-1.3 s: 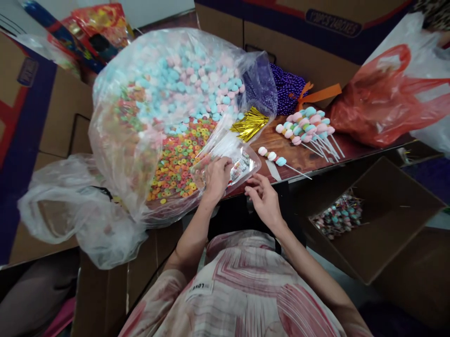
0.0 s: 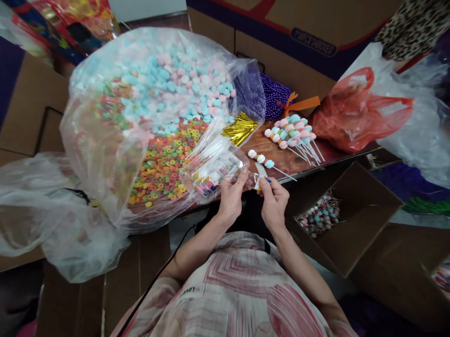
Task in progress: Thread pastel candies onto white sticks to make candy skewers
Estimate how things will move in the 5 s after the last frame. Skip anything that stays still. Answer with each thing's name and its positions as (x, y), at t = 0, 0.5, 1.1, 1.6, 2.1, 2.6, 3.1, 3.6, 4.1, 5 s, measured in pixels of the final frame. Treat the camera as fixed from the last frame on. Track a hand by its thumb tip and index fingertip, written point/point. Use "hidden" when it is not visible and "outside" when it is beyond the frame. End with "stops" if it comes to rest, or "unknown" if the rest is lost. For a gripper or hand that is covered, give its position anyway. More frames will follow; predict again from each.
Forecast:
three-candy pastel skewer on a white stick: (266, 162) (266, 162) (266, 162) (266, 162) (266, 162) (266, 162) (267, 165) (257, 173) (244, 172) (228, 162)
clear printed candy wrapper: (247, 179) (243, 179) (246, 177) (245, 175) (245, 173) (232, 162) (223, 157) (227, 161) stops
left hand: (250, 168)/(249, 179) (236, 169)/(235, 181) (242, 168)/(236, 170) (237, 164)/(233, 173) (236, 165)/(235, 171) (216, 151)/(217, 158) (206, 149)/(210, 155) (212, 148)/(211, 158) (219, 153)/(221, 159) (236, 161)/(238, 166)
right hand: (260, 179)/(256, 188) (258, 181)/(257, 191) (258, 180)/(259, 186) (263, 176)/(262, 187) (267, 173)/(269, 191) (275, 167)/(275, 167) (277, 174)/(274, 177) (270, 180)/(267, 182) (258, 181)/(253, 183) (240, 184)/(240, 193)

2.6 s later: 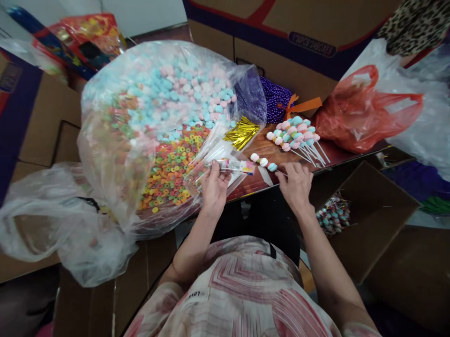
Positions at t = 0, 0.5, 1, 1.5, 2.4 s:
three-candy pastel skewer on a white stick: (269, 165) (268, 169) (259, 177) (246, 177) (228, 168)
clear printed candy wrapper: (233, 168) (224, 163) (228, 166) stops
left hand: (217, 157)/(219, 164) (207, 155)/(211, 161) (213, 154)/(212, 164) (220, 159)/(222, 165) (237, 166)/(239, 171)
right hand: (278, 170)/(277, 170) (279, 178)/(276, 181) (273, 184)/(269, 187) (260, 185)/(255, 187) (242, 189)/(242, 198)

